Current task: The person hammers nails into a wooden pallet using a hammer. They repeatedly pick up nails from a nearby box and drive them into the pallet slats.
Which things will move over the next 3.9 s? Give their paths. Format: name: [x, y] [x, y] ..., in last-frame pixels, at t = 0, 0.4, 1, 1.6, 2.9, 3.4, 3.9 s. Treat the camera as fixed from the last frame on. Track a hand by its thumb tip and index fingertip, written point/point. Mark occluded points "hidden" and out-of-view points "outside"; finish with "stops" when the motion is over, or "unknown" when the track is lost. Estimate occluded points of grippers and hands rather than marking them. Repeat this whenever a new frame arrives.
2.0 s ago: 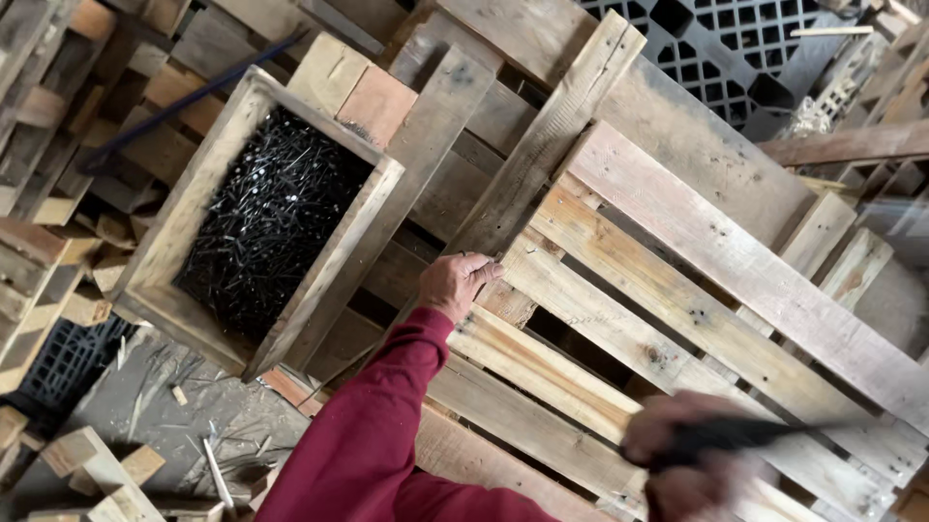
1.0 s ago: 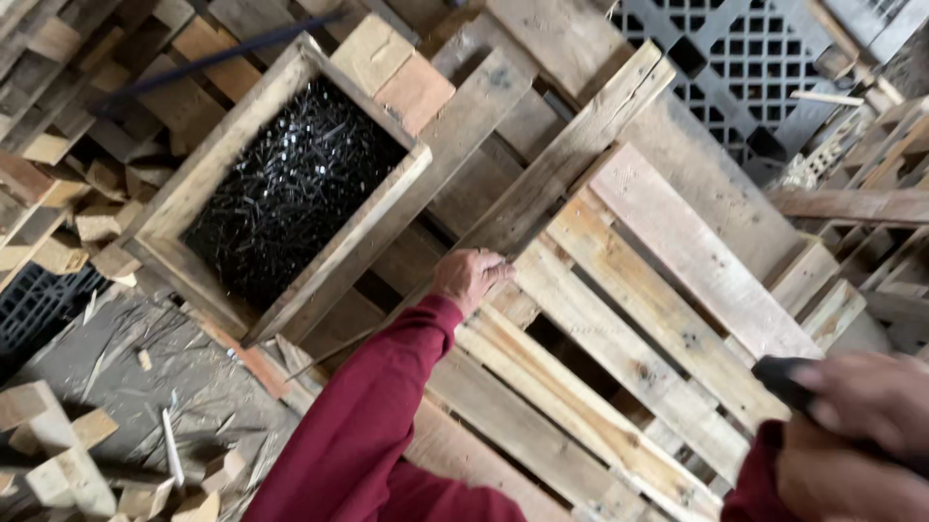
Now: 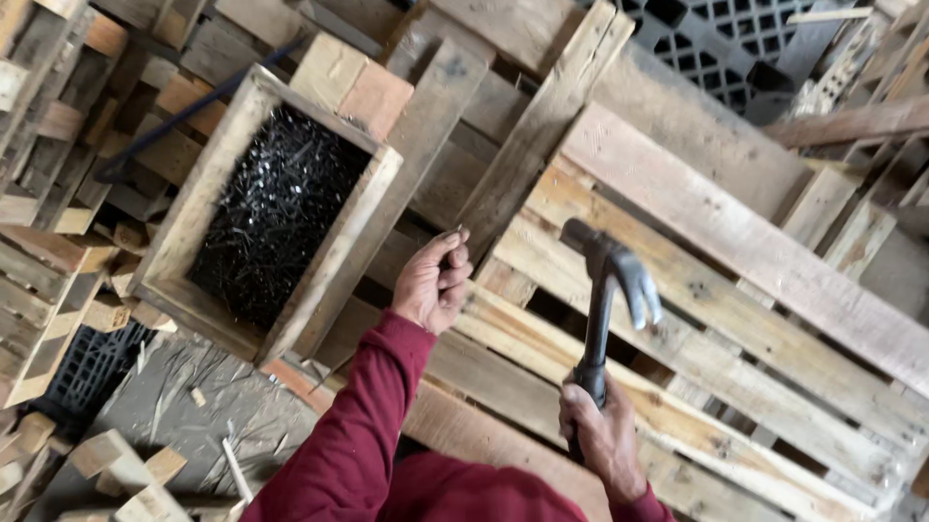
claw hammer with black handle: [598, 326] [590, 330] [593, 320] [573, 347] [843, 371] [904, 347] [747, 342]
small bunch of nails: [453, 246] [522, 367] [424, 284] [503, 246] [446, 232] [423, 236] [401, 241]
left hand: [456, 239]/[464, 235] [521, 335]/[530, 334] [445, 273]/[445, 284] [525, 242]/[513, 242] [450, 219]/[448, 209] [428, 210]/[434, 211] [388, 222]/[395, 226]
right hand: [562, 378]/[565, 375] [546, 390]/[554, 384] [560, 375]/[570, 371] [567, 381]/[564, 398] [805, 399]/[733, 375] [793, 403]/[738, 382] [610, 351]/[604, 351]

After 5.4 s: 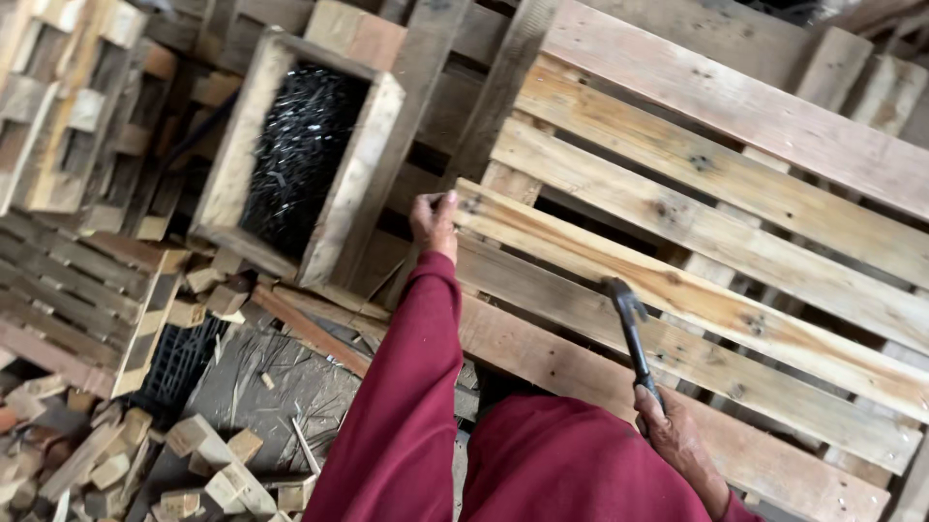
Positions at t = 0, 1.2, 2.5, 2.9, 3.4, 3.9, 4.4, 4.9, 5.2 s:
claw hammer with black handle: [637, 355] [627, 373] [615, 367] [662, 370] [643, 370] [644, 369] [645, 370] [652, 366] [661, 338]
small bunch of nails: [437, 204] [444, 198] [553, 384] [579, 405] [599, 407] [590, 399] [600, 402] [614, 370] [583, 327]
left hand: [452, 177]/[446, 182] [456, 186]/[449, 197] [552, 345]/[562, 352] [598, 383]/[594, 384] [631, 403]/[620, 400] [612, 394]/[604, 394] [618, 389]/[613, 395] [621, 375]/[627, 366] [533, 267]/[537, 265]
right hand: [640, 387]/[638, 409] [620, 396]/[632, 403] [622, 404]/[616, 410] [662, 422]/[680, 420] [650, 429]/[677, 421] [652, 428]/[680, 423] [656, 430]/[682, 423] [661, 419]/[683, 414] [644, 379]/[648, 376]

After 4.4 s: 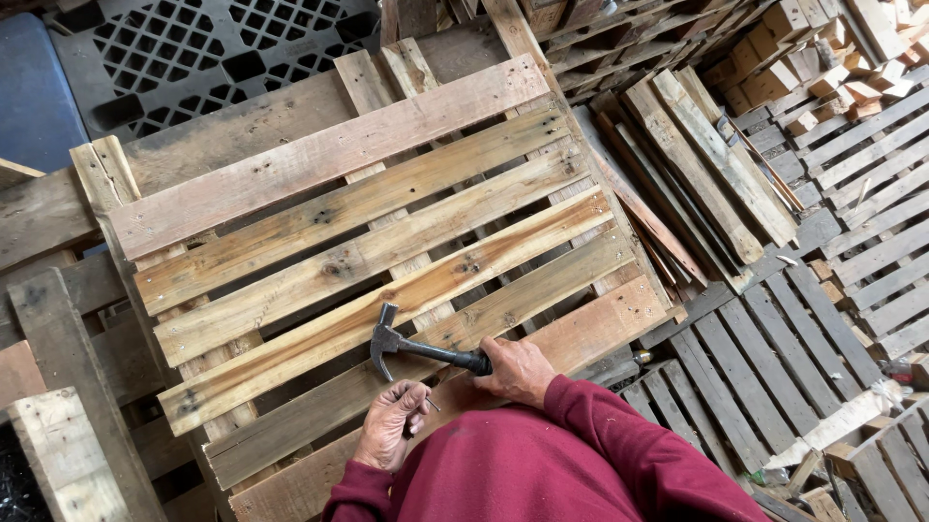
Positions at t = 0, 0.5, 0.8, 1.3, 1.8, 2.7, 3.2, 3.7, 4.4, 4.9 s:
claw hammer with black handle: [431, 351] [439, 340] [413, 323] [341, 347] [314, 360] [346, 363] [340, 389] [243, 330] [166, 252] [218, 284]
small bunch of nails: [417, 410] [410, 376] [360, 374] [277, 369] [193, 364] hidden hidden hidden hidden hidden
left hand: [416, 389]/[423, 394] [414, 375]/[417, 363] [275, 380]/[280, 373] [188, 348]/[186, 346] [199, 354]/[193, 349] [197, 390]/[219, 396] [189, 399]/[209, 407] [172, 377]/[200, 369] [168, 385]/[192, 386] [156, 407]/[167, 404]
right hand: [477, 379]/[489, 354] [474, 368]/[488, 346] [426, 362]/[437, 352] [349, 371]/[377, 377] [325, 377]/[351, 394] [361, 383]/[377, 394] [363, 412]/[385, 424] [209, 371]/[228, 371] [209, 331]/[232, 327] [246, 339]/[273, 349]

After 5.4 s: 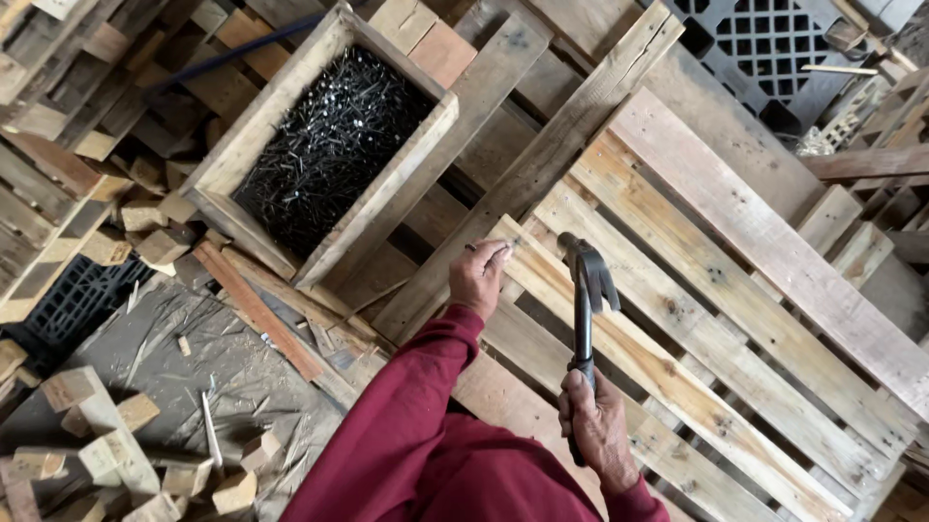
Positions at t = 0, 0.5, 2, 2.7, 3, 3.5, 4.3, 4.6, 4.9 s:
claw hammer with black handle: [582, 331] [600, 335] [787, 416] [590, 325] [607, 358] [570, 385] [570, 392] [550, 399] [542, 398]
small bunch of nails: [493, 254] [472, 251] hidden hidden [432, 275] [446, 317] [462, 283] [458, 285] [458, 290]
left hand: [505, 248]/[506, 241] [487, 250]/[485, 240] [442, 217]/[455, 229] [429, 209]/[450, 225] [417, 251]/[427, 250] [429, 297]/[432, 297] [481, 281]/[482, 278] [475, 284]/[477, 278] [467, 291]/[469, 284]
right hand: [576, 373]/[566, 389] [590, 381]/[576, 393] [627, 351]/[611, 338] [595, 371]/[581, 392] [611, 381]/[600, 396] [582, 413]/[577, 433] [560, 437]/[549, 451] [551, 441]/[543, 460] [539, 437]/[534, 457]

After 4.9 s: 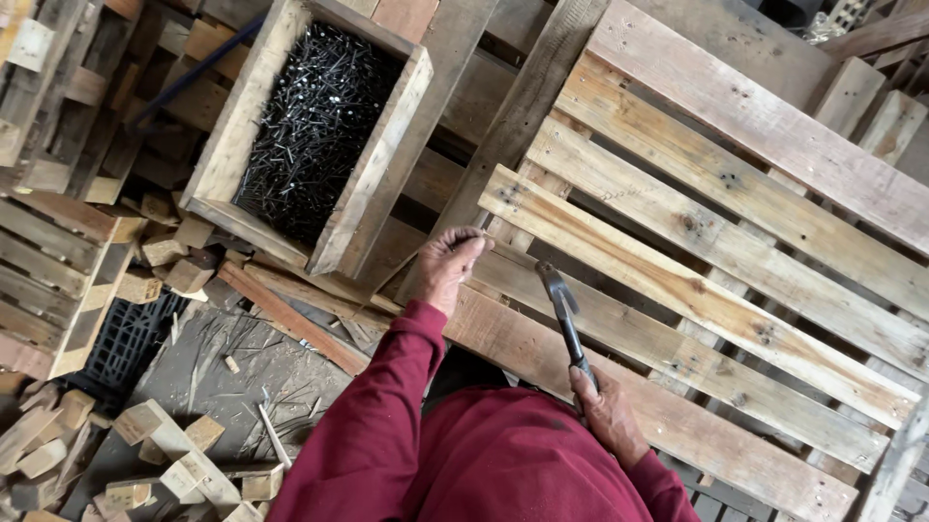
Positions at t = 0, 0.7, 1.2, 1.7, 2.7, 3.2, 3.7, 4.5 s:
claw hammer with black handle: [570, 334] [569, 305] [588, 297] [592, 331] [581, 361] [577, 306] [532, 299] [590, 323]
small bunch of nails: [466, 241] [482, 241] [485, 245] [449, 268] [445, 280] [448, 262] [439, 264] hidden
left hand: [475, 241]/[475, 233] [494, 238]/[491, 232] [499, 240]/[498, 234] [465, 269]/[454, 253] [464, 273]/[454, 262] [464, 255]/[459, 252] [467, 256]/[441, 248] [446, 289]/[441, 275]
right hand: [575, 370]/[573, 392] [577, 351]/[568, 357] [581, 351]/[567, 351] [591, 371]/[580, 384] [586, 397]/[582, 399] [595, 329]/[592, 339] [565, 318]/[564, 333] [603, 352]/[604, 365]

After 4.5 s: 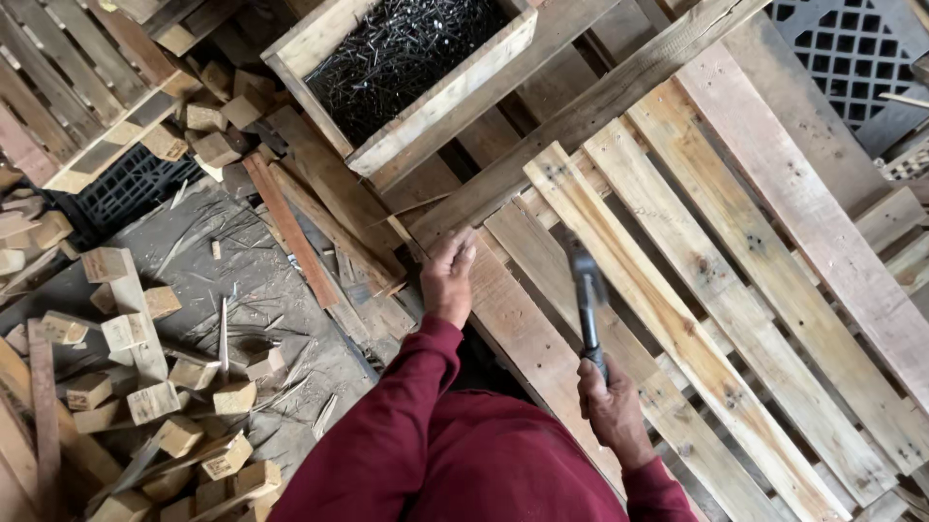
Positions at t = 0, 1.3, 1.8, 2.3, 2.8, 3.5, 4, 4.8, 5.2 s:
claw hammer with black handle: [588, 322] [745, 316] [746, 321] [722, 306] [560, 283] [600, 254] [536, 182] stops
handful of dark nails: hidden hidden hidden hidden hidden hidden [368, 33] [352, 48] [342, 67]
left hand: [466, 247]/[467, 232] [470, 203]/[460, 182] [439, 199]/[434, 200] [433, 190]/[431, 193] [424, 79]/[419, 75] [447, 27]/[441, 8] [385, 43]/[378, 41] [319, 21]/[342, 23] [311, 30]/[316, 8]
right hand: [586, 359]/[580, 375] [621, 348]/[600, 328] [629, 319]/[588, 297] [623, 315]/[608, 298] [564, 321]/[565, 335] [599, 292]/[631, 285] [384, 45]/outside [367, 45]/[355, 22] [434, 34]/[426, 21]

